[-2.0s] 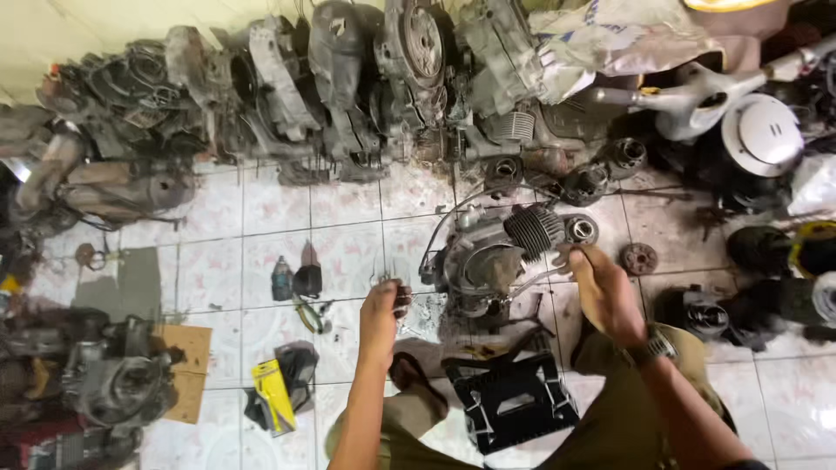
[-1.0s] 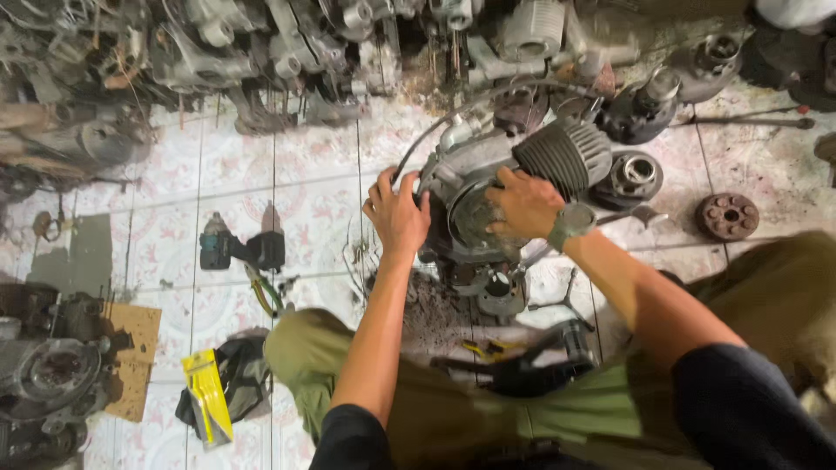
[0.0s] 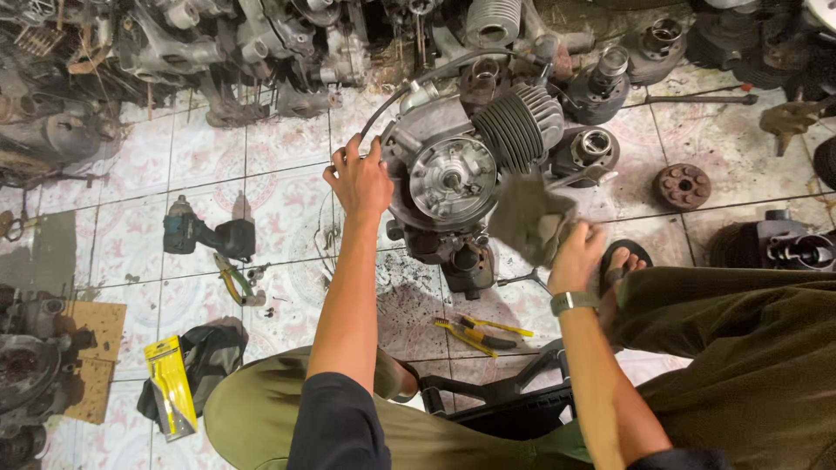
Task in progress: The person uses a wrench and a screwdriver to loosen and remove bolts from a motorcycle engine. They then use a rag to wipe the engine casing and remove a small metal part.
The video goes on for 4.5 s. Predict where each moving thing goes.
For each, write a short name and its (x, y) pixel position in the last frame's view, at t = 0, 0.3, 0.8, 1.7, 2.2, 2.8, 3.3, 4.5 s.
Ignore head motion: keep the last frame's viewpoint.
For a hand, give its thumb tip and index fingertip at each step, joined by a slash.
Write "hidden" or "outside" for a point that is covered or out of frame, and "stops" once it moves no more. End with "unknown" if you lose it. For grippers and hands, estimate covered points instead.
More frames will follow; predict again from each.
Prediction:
dirty grey-brown rag: (529, 219) (520, 238) (488, 270) (473, 274) (466, 277) (466, 274) (526, 271) (350, 166)
left hand: (382, 167)/(374, 143) (381, 166)/(375, 142) (380, 167)/(375, 142) (380, 168)/(375, 143) (380, 169)/(377, 144) (380, 165)/(376, 142) (382, 164)/(376, 141) (353, 179)/(343, 162)
right hand: (577, 225)/(579, 228) (543, 256)/(544, 258) (495, 255)/(493, 249) (495, 243)/(488, 248) (489, 259)/(487, 259) (492, 252)/(487, 259) (556, 247)/(554, 253) (492, 320)/(489, 327)

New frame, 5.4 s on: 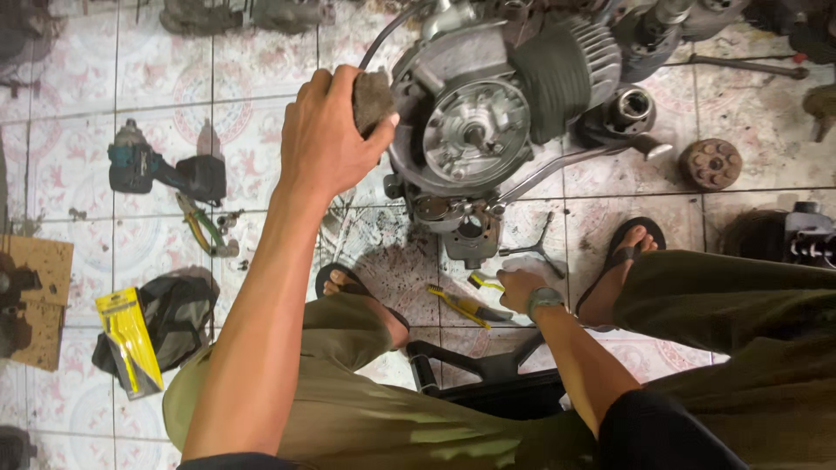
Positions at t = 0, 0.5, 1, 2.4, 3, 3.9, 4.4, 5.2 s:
dirty grey-brown rag: (372, 101) (404, 98) (427, 73) (423, 80) (435, 84) (442, 85) (434, 88) (435, 88)
yellow-handled wire brush: (489, 283) (527, 264) (576, 203) (602, 169) (608, 170) (569, 158) (562, 153) (568, 151)
left hand: (392, 117)/(358, 85) (410, 111)/(400, 81) (436, 80)/(422, 38) (438, 93)/(411, 45) (447, 98)/(419, 39) (464, 79)/(409, 38) (458, 93)/(404, 46) (457, 87)/(403, 46)
right hand: (502, 297)/(501, 278) (525, 266)/(541, 261) (549, 227)/(554, 223) (537, 209)/(538, 200) (540, 208)/(542, 201) (526, 199)/(529, 199) (522, 190)/(525, 181) (525, 187)/(528, 183)

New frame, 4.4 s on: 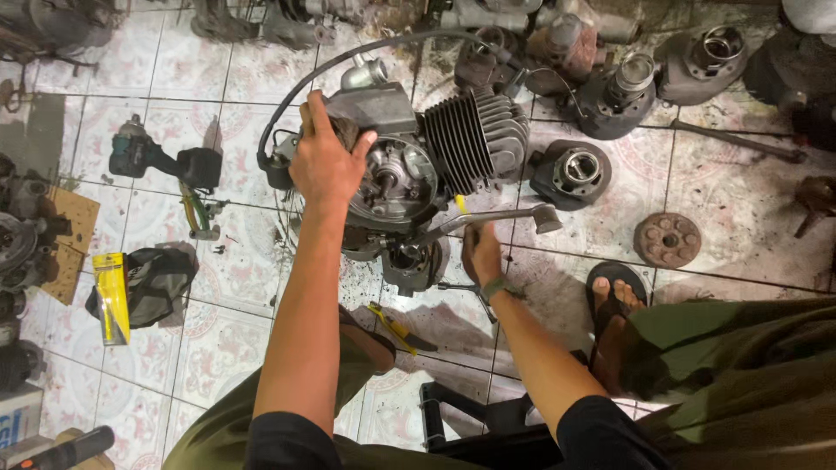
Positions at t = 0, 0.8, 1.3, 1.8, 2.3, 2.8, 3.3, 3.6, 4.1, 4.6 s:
yellow-handled wire brush: (462, 209) (470, 208) (457, 208) (450, 214) (468, 210) (481, 199) (492, 197) (480, 204) (491, 198) (479, 203)
right hand: (469, 229)/(474, 220) (474, 226)/(478, 222) (461, 236)/(467, 229) (455, 239)/(456, 243) (473, 229)/(479, 229) (480, 218)/(481, 215) (491, 203)/(496, 203) (470, 214)/(479, 211) (491, 211)/(495, 212) (477, 219)/(479, 217)

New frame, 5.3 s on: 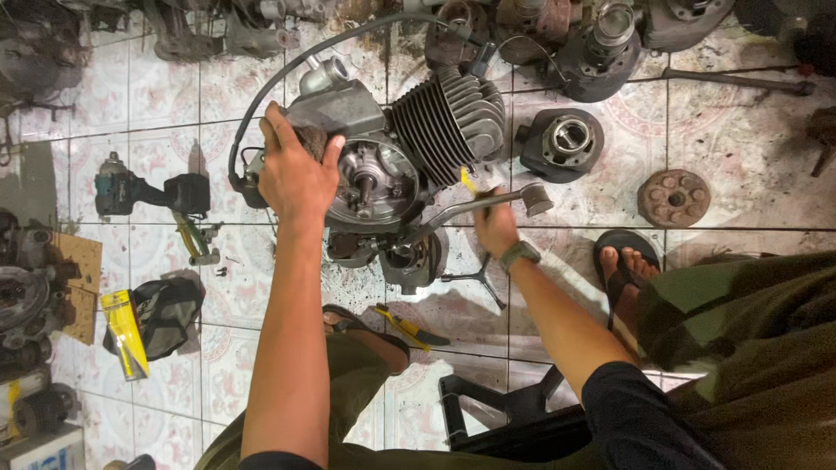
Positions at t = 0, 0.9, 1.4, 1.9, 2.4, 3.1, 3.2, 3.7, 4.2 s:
yellow-handled wire brush: (469, 183) (469, 188) (464, 189) (472, 187) (453, 199) (443, 204) (438, 209) (449, 198) (458, 197)
right hand: (477, 205)/(479, 199) (470, 215)/(474, 214) (465, 219)/(469, 207) (466, 214)/(469, 204) (453, 225)/(461, 219) (452, 233)/(456, 227) (441, 240)/(449, 231) (457, 220)/(459, 220) (463, 219)/(468, 214)

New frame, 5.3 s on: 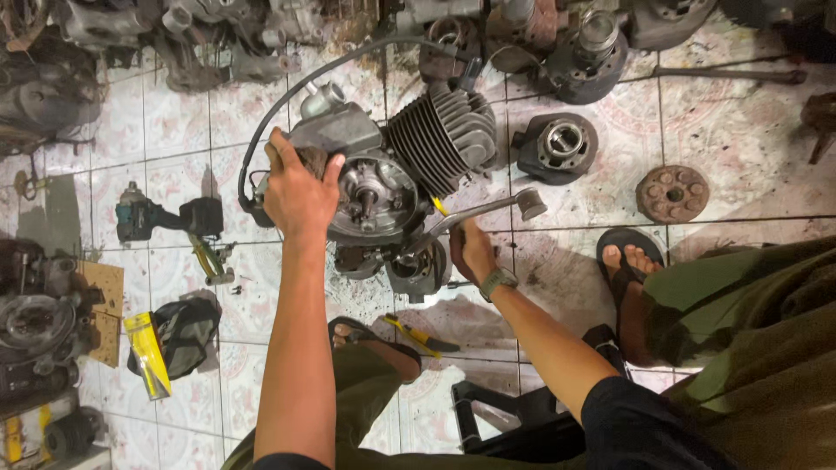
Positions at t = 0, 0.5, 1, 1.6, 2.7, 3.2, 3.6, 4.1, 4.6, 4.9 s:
dirty grey-brown rag: (312, 159) (314, 161) (315, 163) (312, 213) (349, 236) (332, 246) (301, 257) (320, 245) stops
yellow-handled wire brush: (441, 209) (440, 213) (438, 220) (448, 210) (440, 212) (441, 221) (443, 224) (455, 232) (440, 232) (442, 231)
left hand: (339, 160)/(272, 131) (341, 160)/(276, 131) (338, 157)/(274, 131) (321, 202)/(300, 186) (362, 238)/(327, 219) (343, 247)/(330, 224) (314, 250)/(295, 240) (330, 240)/(313, 230) (327, 236)/(318, 231) (328, 235)/(320, 234)
right hand: (458, 231)/(459, 230) (449, 243)/(452, 241) (441, 249)/(446, 246) (457, 234)/(463, 230) (450, 249)/(453, 240) (447, 249)/(451, 244) (453, 246)/(454, 247) (468, 236)/(466, 229) (455, 232)/(455, 234) (462, 233)/(461, 235)

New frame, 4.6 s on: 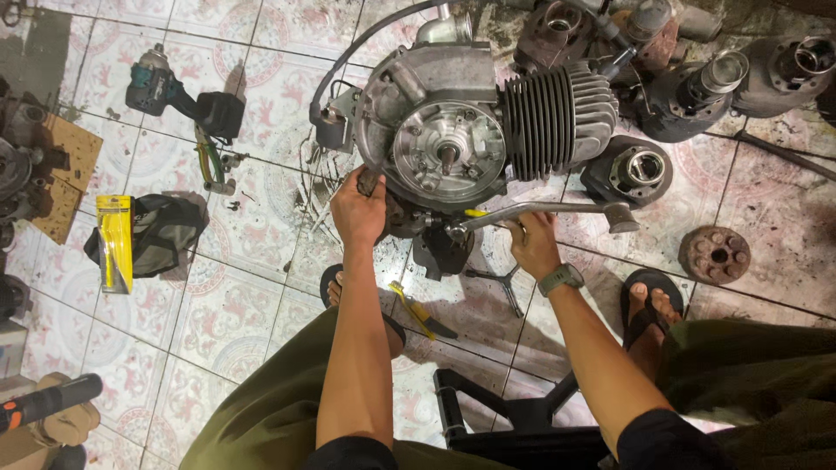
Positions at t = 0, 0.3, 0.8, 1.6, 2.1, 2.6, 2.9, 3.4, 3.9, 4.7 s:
yellow-handled wire brush: (494, 217) (492, 217) (482, 218) (490, 210) (495, 213) (505, 202) (502, 204) (500, 206) (502, 203) (501, 263)
right hand: (509, 222)/(508, 224) (512, 226)/(510, 227) (504, 225)/(498, 226) (504, 210)/(495, 211) (517, 215)/(514, 203) (537, 195)/(542, 199) (525, 188)/(525, 198) (525, 206)/(526, 212) (522, 197)/(523, 207) (522, 250)/(514, 263)

